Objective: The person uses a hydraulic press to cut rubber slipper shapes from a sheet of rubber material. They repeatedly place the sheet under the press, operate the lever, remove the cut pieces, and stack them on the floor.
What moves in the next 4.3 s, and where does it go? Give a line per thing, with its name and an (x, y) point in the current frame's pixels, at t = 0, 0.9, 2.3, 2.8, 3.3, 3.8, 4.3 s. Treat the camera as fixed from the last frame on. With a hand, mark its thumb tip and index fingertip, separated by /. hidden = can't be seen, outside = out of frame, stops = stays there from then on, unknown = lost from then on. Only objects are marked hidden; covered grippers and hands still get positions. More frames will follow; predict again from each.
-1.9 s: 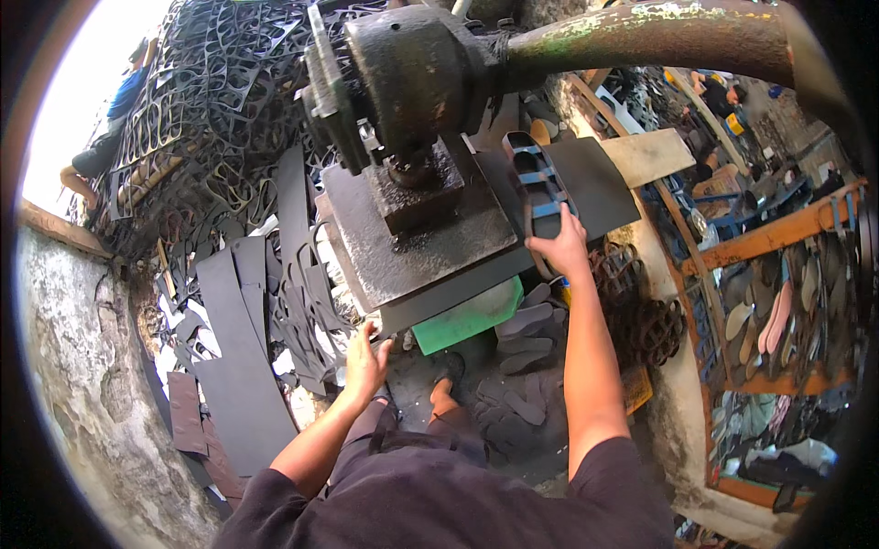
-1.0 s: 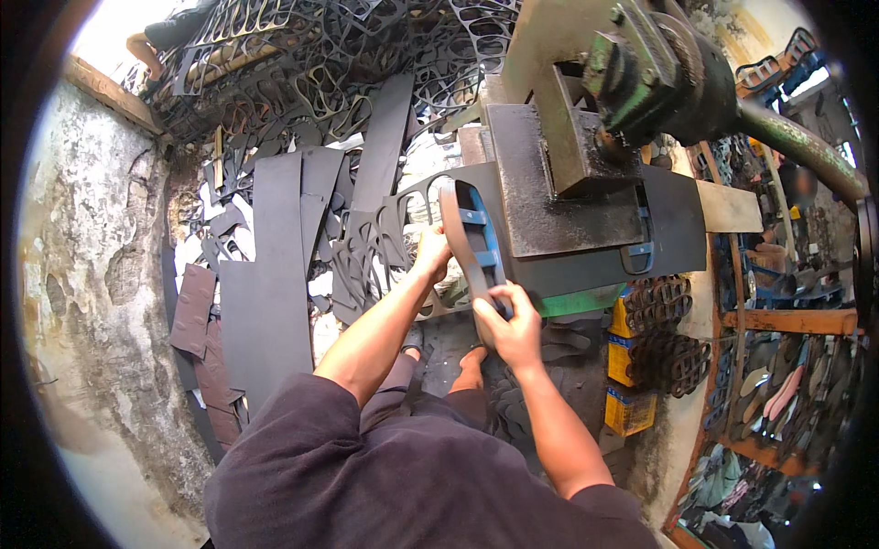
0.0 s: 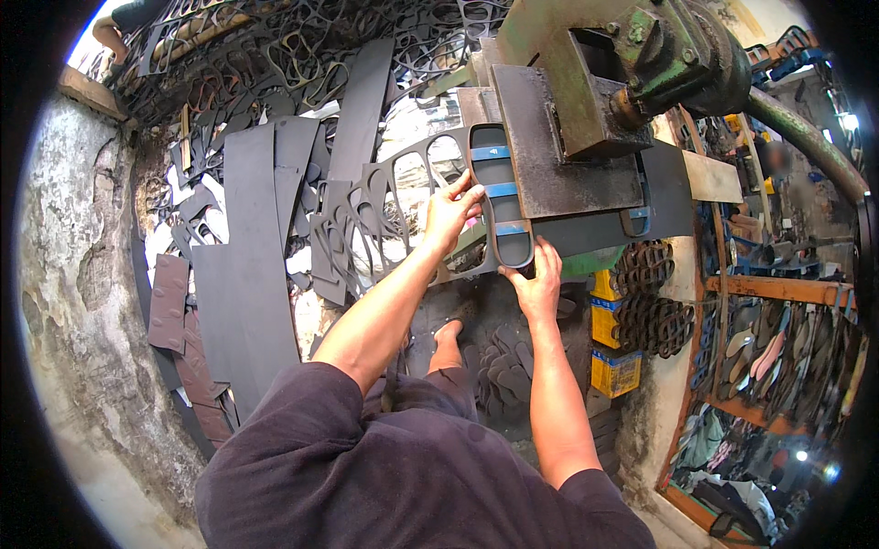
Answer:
sole-shaped metal cutting die with blue crossbars: (500, 192) (539, 214) hidden hidden (440, 181) (554, 299) (522, 281)
long dark rubber sheet with sole cutouts: (556, 233) (584, 215) (590, 233) stops
long metal press lever: (813, 141) (813, 141) (653, 181) (719, 163) (808, 141) stops
dark rubber slipper sole: hidden hidden hidden hidden hidden (577, 284) (570, 372)
left hand: (482, 189)/(471, 171) (443, 174)/(425, 165) (620, 307)/(641, 292) (459, 235)/(454, 225) (480, 201)/(414, 162) (557, 332)/(570, 269) (513, 313)/(516, 240)
right hand: (504, 270)/(533, 243) (561, 235)/(585, 217) (631, 293)/(661, 300) unknown

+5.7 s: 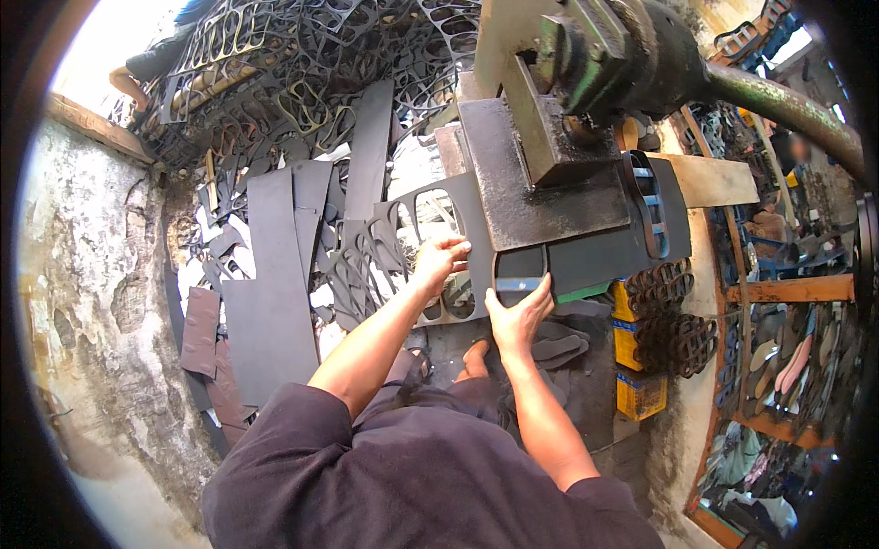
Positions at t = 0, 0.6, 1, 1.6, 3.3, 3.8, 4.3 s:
sole-shaped metal cutting die with blue crossbars: (521, 272) (486, 245) (489, 243) (495, 244) hidden hidden (463, 236)
long dark rubber sheet with sole cutouts: (563, 261) (548, 270) (548, 270) (557, 264) (636, 173) (642, 184) (579, 257)
long metal press lever: (797, 117) (797, 117) (797, 117) (797, 117) (637, 185) (690, 161) (786, 119)
left hand: (468, 246)/(470, 242) (465, 241)/(461, 224) (470, 241)/(462, 218) (478, 239)/(467, 216) (625, 318)/(643, 303) (482, 258)/(484, 236) (476, 223)/(440, 205)
right hand: (491, 294)/(550, 276) (470, 313)/(528, 280) (488, 318)/(525, 286) (511, 315)/(543, 284) (620, 313)/(655, 313) unknown

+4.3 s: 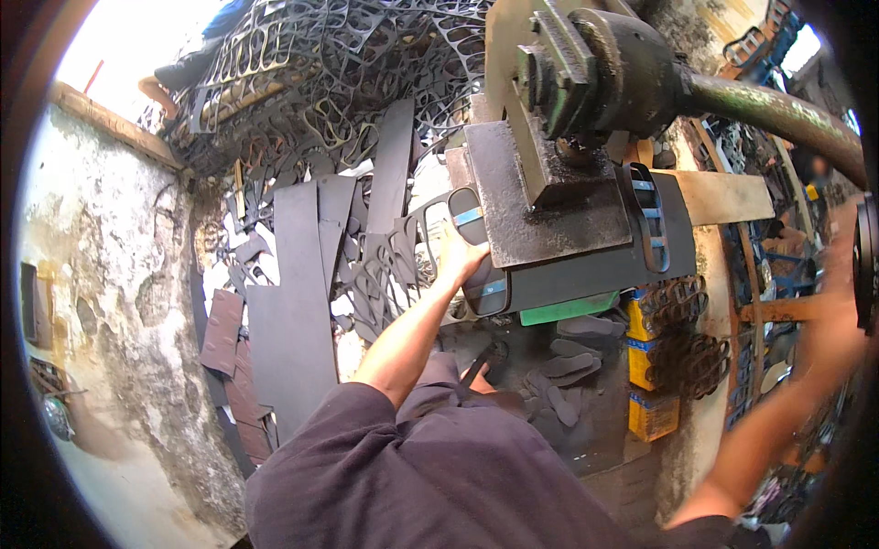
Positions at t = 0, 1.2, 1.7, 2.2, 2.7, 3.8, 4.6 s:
sole-shaped metal cutting die with blue crossbars: (477, 251) (534, 316) (528, 350) (557, 307) (663, 230) (670, 225) (670, 225)
sole-shaped metal cutting die with blue crossbars: (647, 217) (647, 217) (647, 217) (647, 217) (647, 217) (478, 257) (482, 261)
long dark rubber sheet with sole cutouts: (556, 280) (556, 280) (556, 280) (556, 280) (573, 277) (544, 290) (534, 287)
dark rubber slipper sole: (477, 254) (553, 299) (524, 410) hidden hidden hidden hidden
left hand: (488, 240)/(456, 221) (528, 351)/(537, 284) (501, 363)/(541, 325) (552, 325)/(530, 268) (504, 304)/(480, 285) (457, 256)/(462, 249) (459, 260)/(456, 244)

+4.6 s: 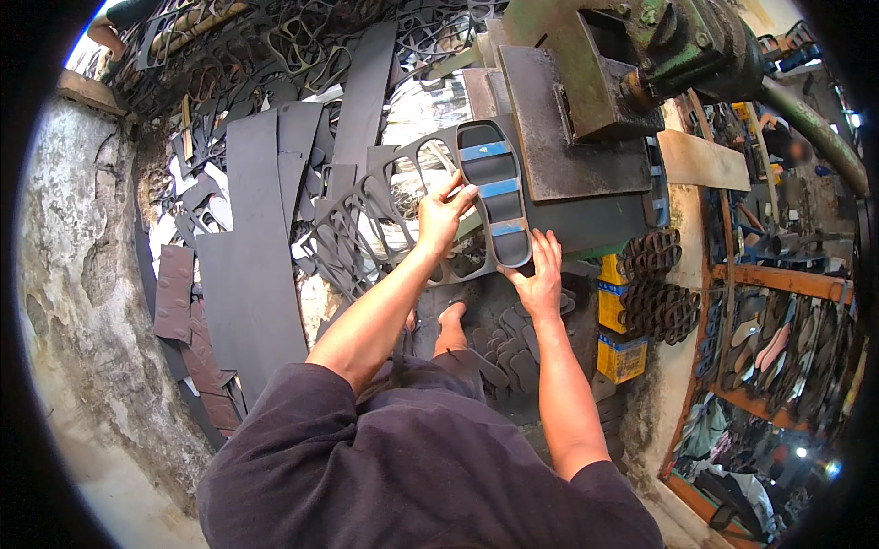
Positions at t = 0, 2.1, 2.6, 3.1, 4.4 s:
sole-shaped metal cutting die with blue crossbars: (494, 192) hidden hidden (405, 188) (657, 194)
long dark rubber sheet with sole cutouts: (556, 222) (666, 158) (666, 158) (666, 158) (533, 229)
long metal press lever: (817, 135) (703, 206) (758, 182) (831, 146) (831, 146)
left hand: (473, 189)/(463, 171) (619, 307)/(640, 292) (476, 226)/(461, 215) (456, 196)/(393, 158) (459, 210)/(456, 207)
right hand: (502, 269)/(531, 233) (647, 297)/(674, 300) unknown

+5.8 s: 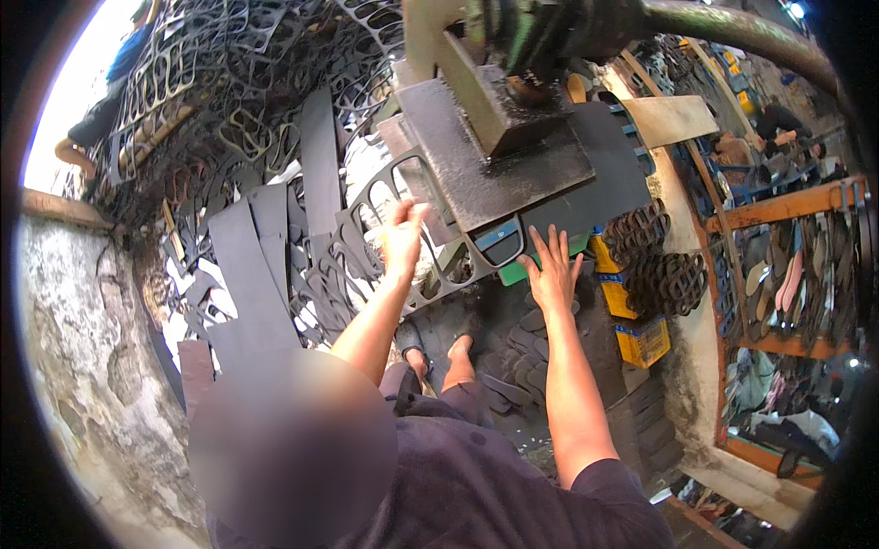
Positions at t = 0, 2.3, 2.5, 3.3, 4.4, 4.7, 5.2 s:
sole-shaped metal cutting die with blue crossbars: (625, 130) (625, 130) (625, 130) (625, 130) (473, 219) (422, 225) (429, 223)
sole-shaped metal cutting die with blue crossbars: (496, 236) (425, 254) (383, 273) (590, 208) (586, 135) stops
long dark rubber sheet with sole cutouts: (543, 220) (546, 252) (546, 252) (546, 252) (434, 245) (488, 249) (481, 251)
left hand: (412, 213)/(396, 205) (431, 225)/(406, 228) (382, 247)/(350, 255) (492, 244)/(459, 214) (388, 236)/(390, 229) (397, 232)/(398, 225) (408, 224)/(397, 210)

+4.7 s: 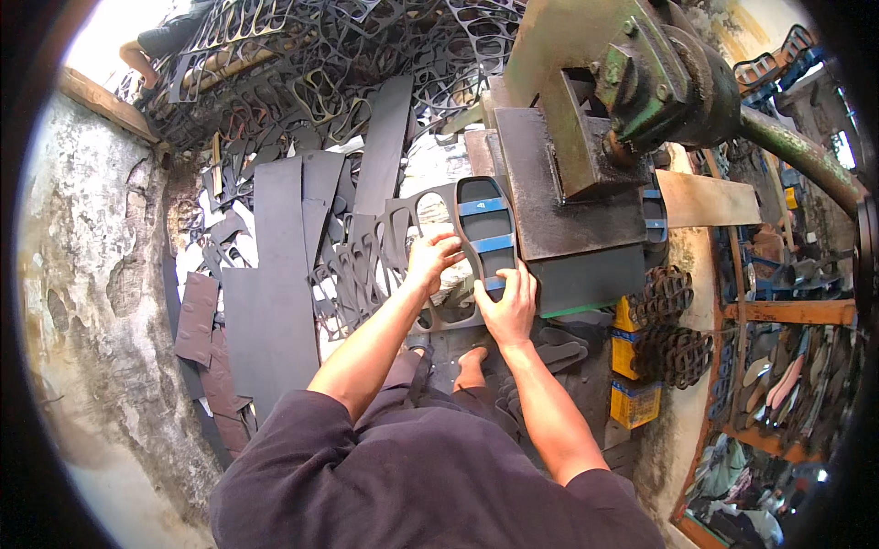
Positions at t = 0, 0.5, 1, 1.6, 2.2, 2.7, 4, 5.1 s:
sole-shaped metal cutting die with blue crossbars: (489, 242) (493, 241) (494, 244) (549, 262) hidden hidden (484, 256) (544, 394)
long dark rubber sheet with sole cutouts: (543, 281) (538, 282) (544, 283) (595, 261) (730, 241) stops
long metal press lever: (808, 158) (808, 158) (808, 158) (808, 158) (808, 158) (782, 211) (813, 156) hidden
dark rubber slipper sole: hidden hidden hidden hidden hidden hidden (482, 259) (554, 385)
left hand: (456, 239)/(458, 232) (472, 236)/(463, 218) (475, 237)/(466, 217) (448, 222)/(432, 215) (654, 128)/(640, 94) (841, 330)/(833, 314) (506, 253)/(458, 217) (509, 402)/(564, 369)
right hand: (480, 286)/(503, 273) (494, 315)/(528, 285) (496, 315)/(525, 288) (558, 285)/(585, 261) (651, 261)/(666, 249) (802, 334)/(824, 347) (778, 275)/(799, 267) (567, 370)/(557, 353)

